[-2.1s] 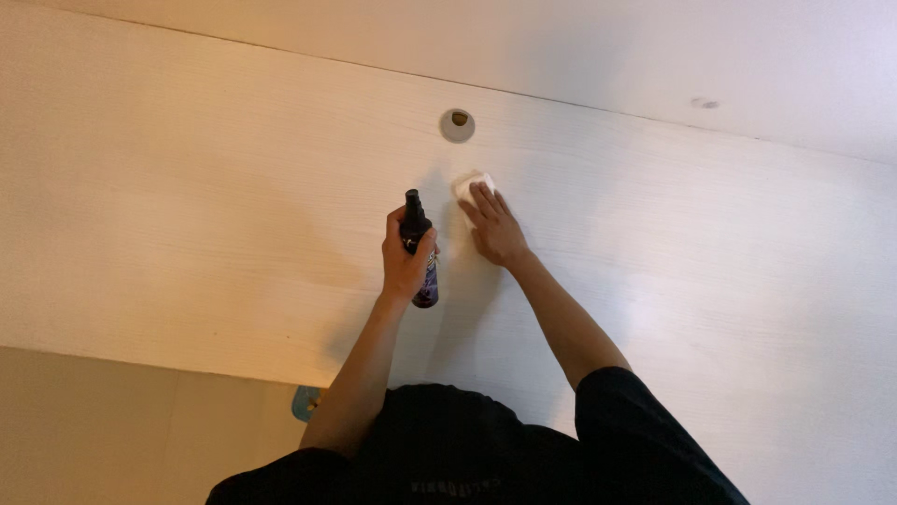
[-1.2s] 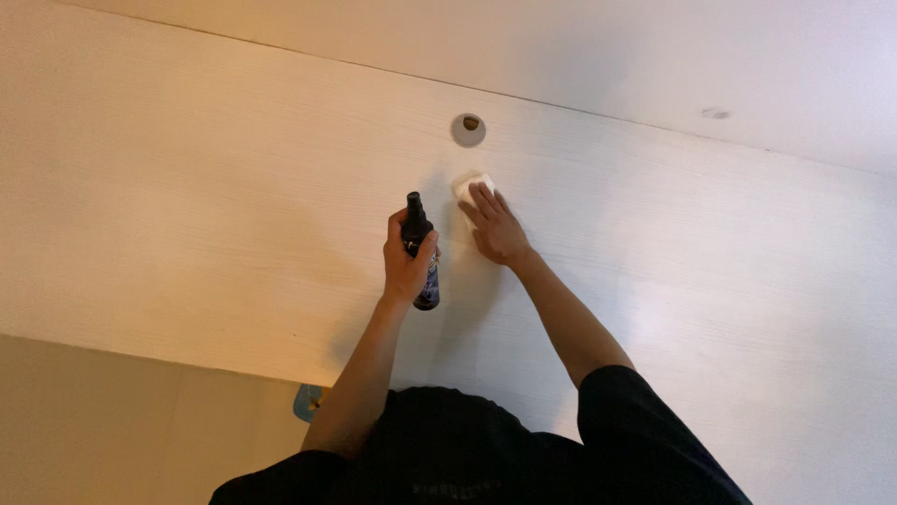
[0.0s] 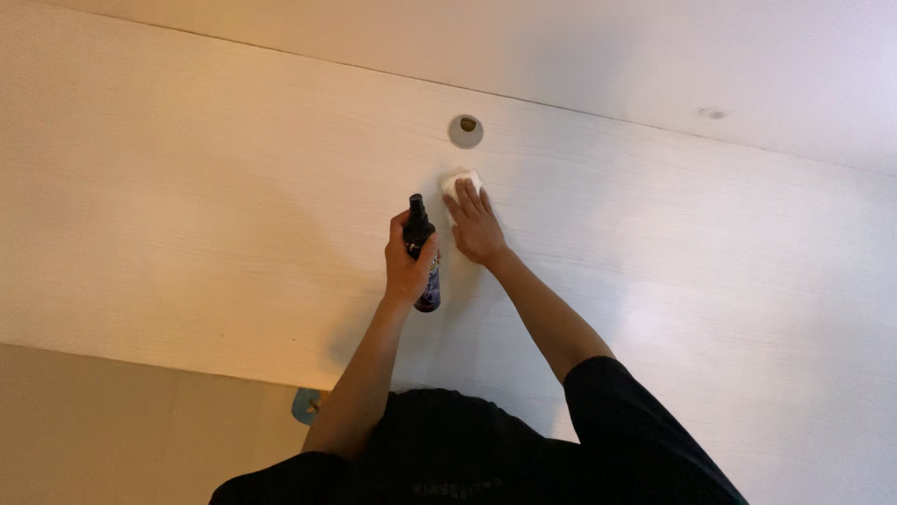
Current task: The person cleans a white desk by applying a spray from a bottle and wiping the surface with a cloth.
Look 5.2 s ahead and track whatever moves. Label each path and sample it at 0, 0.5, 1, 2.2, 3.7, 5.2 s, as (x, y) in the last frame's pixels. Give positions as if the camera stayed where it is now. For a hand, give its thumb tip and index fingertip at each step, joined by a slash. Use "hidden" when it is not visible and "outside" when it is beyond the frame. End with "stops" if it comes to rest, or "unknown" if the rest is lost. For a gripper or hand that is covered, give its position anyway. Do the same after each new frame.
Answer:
dark spray bottle: (422, 254) (416, 257) (422, 259) (432, 262) stops
white cloth: (461, 189) (497, 180) (476, 170) (531, 197) (569, 194) (619, 203)
left hand: (436, 237)/(418, 214) (429, 238)/(412, 218) (436, 242)/(421, 220) (448, 244)/(433, 222) (452, 251)/(439, 228) (447, 240)/(441, 223)
right hand: (457, 227)/(450, 196) (491, 211)/(485, 180) (470, 201)/(463, 170) (522, 228)/(522, 197) (556, 221)/(558, 191) (601, 225)/(606, 196)

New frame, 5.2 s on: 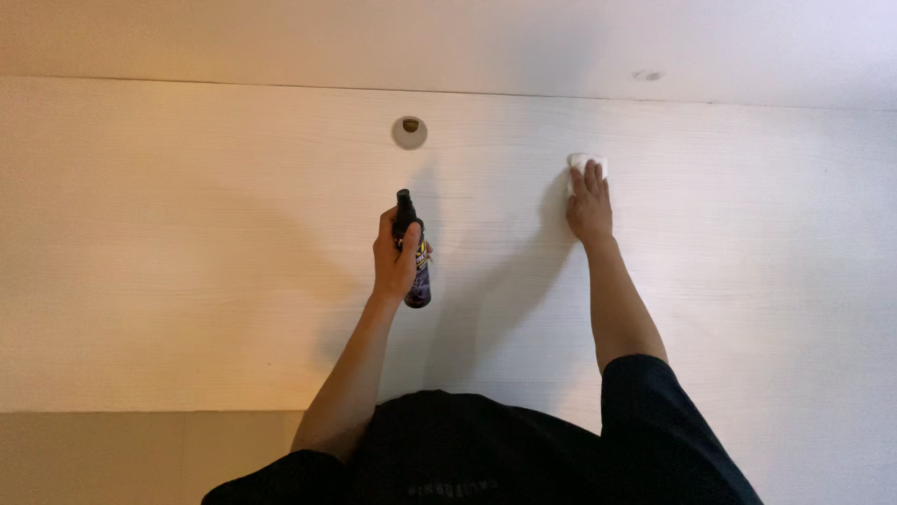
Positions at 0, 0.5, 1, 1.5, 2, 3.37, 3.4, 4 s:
dark spray bottle: (412, 250) (417, 246) (414, 245) (416, 246) (420, 249) (426, 259) (424, 258) (381, 219)
white cloth: (587, 173) (563, 168) (588, 193) (602, 166) (585, 220) (525, 230) (529, 230) (606, 143)
left hand: (417, 224)/(410, 209) (411, 216)/(416, 214) (431, 225)/(416, 213) (431, 228)/(415, 214) (436, 230)/(396, 185) (449, 242)/(421, 209) (448, 242)/(421, 214) (399, 206)/(373, 189)
right hand: (573, 196)/(574, 167) (553, 195)/(552, 167) (578, 219)/(575, 190) (593, 193)/(591, 159) (591, 228)/(579, 210) (530, 239)/(527, 208) (534, 240)/(530, 209) (604, 162)/(606, 135)

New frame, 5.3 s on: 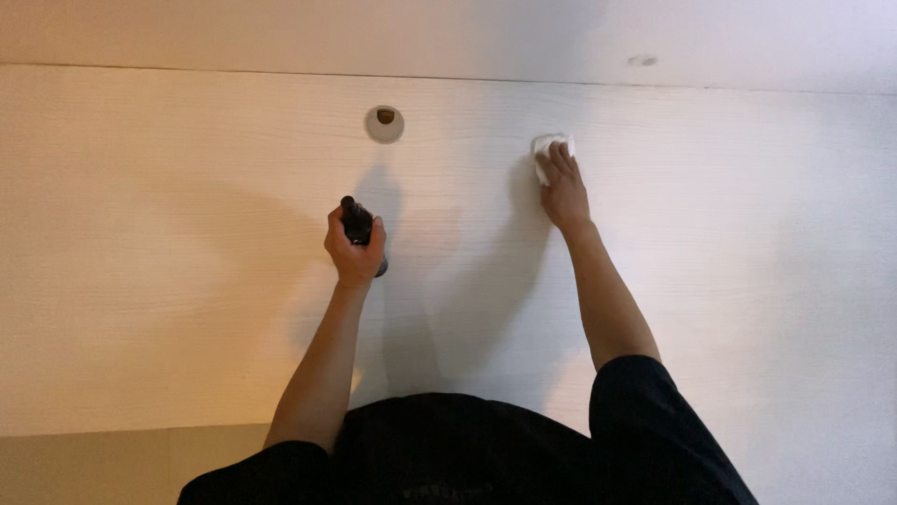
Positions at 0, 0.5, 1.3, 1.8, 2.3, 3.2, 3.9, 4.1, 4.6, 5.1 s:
white cloth: (552, 156) (557, 140) (515, 148) (531, 152) (503, 171) (496, 156) (471, 155) (466, 133) (451, 158) (436, 136)
left hand: (377, 217)/(356, 207) (380, 218)/(358, 207) (380, 220)/(358, 209) (383, 220)/(361, 210) (382, 220)/(360, 210) (386, 222)/(363, 211) (389, 225)/(365, 212) stops
right hand: (551, 186)/(542, 156) (553, 160)/(543, 132) (514, 176)/(506, 144) (531, 174)/(521, 145) (511, 196)/(496, 173) (500, 183)/(486, 160) (483, 181)/(463, 162) (468, 163)/(453, 134) (464, 187)/(443, 165) (443, 164)/(422, 143)

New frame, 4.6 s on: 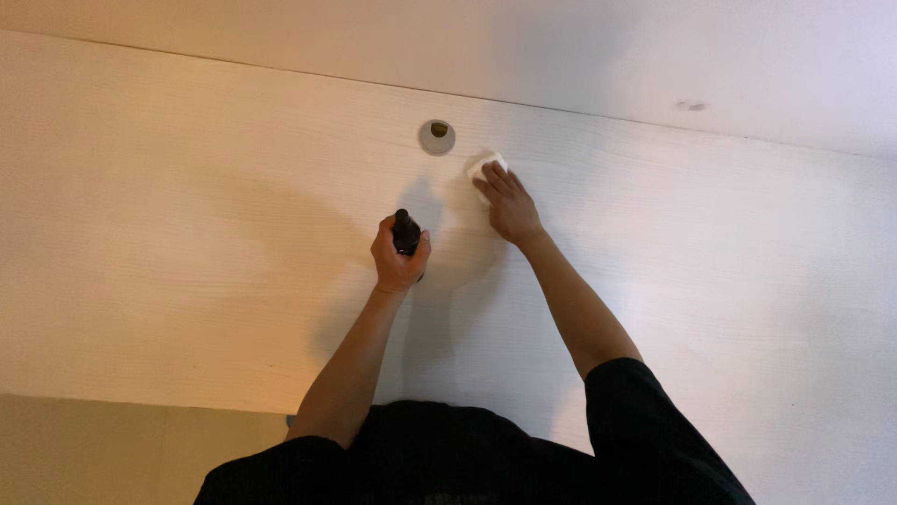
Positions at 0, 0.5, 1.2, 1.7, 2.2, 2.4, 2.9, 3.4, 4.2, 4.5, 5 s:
dark spray bottle: (408, 243) (410, 244) (409, 244) (410, 243) (410, 241) (415, 238) (414, 219) stops
white cloth: (488, 173) (475, 151) (463, 159) (479, 180) (506, 162) (493, 182) (528, 172) (523, 149) (552, 160) (543, 186) (580, 175)
left hand: (426, 232)/(406, 219) (427, 235)/(406, 220) (427, 235)/(405, 219) (428, 234)/(406, 218) (428, 232)/(406, 215) (434, 226)/(412, 211) (430, 200)/(410, 187) stops
right hand: (497, 202)/(479, 179) (479, 178)/(461, 156) (465, 183)/(448, 155) (483, 205)/(466, 182) (507, 187)/(493, 163) (497, 207)/(481, 182) (529, 196)/(517, 171) (528, 180)/(511, 150) (557, 186)/(541, 156) (543, 212)/(532, 185) (577, 199)/(569, 170)

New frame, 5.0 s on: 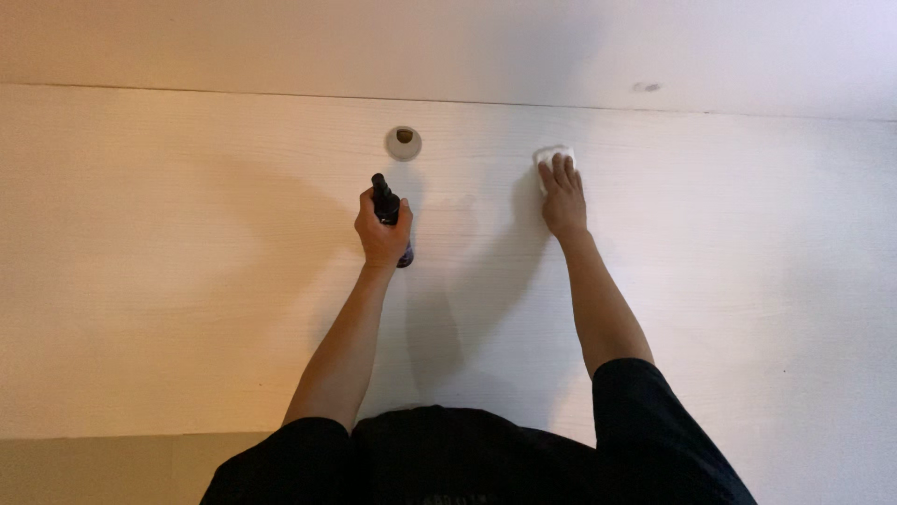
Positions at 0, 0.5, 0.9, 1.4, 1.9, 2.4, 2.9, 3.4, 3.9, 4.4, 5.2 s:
dark spray bottle: (391, 219) (391, 220) (390, 219) (390, 223) (387, 224) (395, 231) (426, 295) (444, 331) (431, 317) (409, 265) (393, 219)
white cloth: (555, 167) (549, 158) (563, 186) (592, 175) (590, 161) (593, 201) (527, 279) (511, 288) (530, 294) (580, 193) (581, 134)
left hand: (404, 200)/(383, 187) (406, 202)/(384, 190) (405, 201)/(383, 188) (404, 205)/(381, 192) (402, 206)/(380, 195) (412, 214)/(391, 203) (448, 275)/(420, 238) (471, 309)/(456, 268) (456, 296)/(426, 259) (427, 248)/(400, 228) (407, 208)/(383, 191)
right hand: (554, 191)/(543, 163) (552, 185)/(539, 157) (562, 207)/(550, 180) (589, 196)/(581, 166) (588, 189)/(579, 156) (598, 216)/(583, 196) (535, 292)/(529, 262) (513, 299)/(512, 264) (535, 311)/(531, 273) (584, 208)/(581, 178) (570, 160)/(568, 126)

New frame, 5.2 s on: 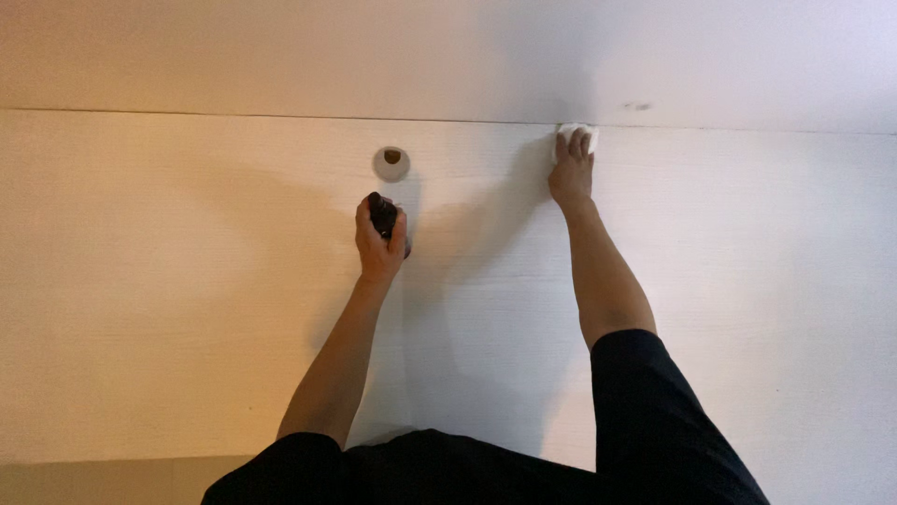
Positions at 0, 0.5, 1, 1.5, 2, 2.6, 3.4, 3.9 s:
white cloth: (576, 142) (596, 149) (594, 173) (558, 159) (584, 142) (567, 145) (519, 140) (530, 133)
left hand: (401, 214)/(377, 196) (400, 213)/(375, 192) (396, 215)/(365, 192) (396, 213)/(370, 189) (402, 217)/(377, 194) (403, 216)/(375, 192) (386, 206)/(361, 184) (385, 208)/(365, 184)
right hand: (565, 167)/(563, 134) (584, 175)/(586, 141) (588, 201)/(583, 175) (561, 187)/(547, 152) (571, 170)/(575, 132) (561, 175)/(556, 140) (514, 167)/(507, 134) (525, 161)/(515, 126)

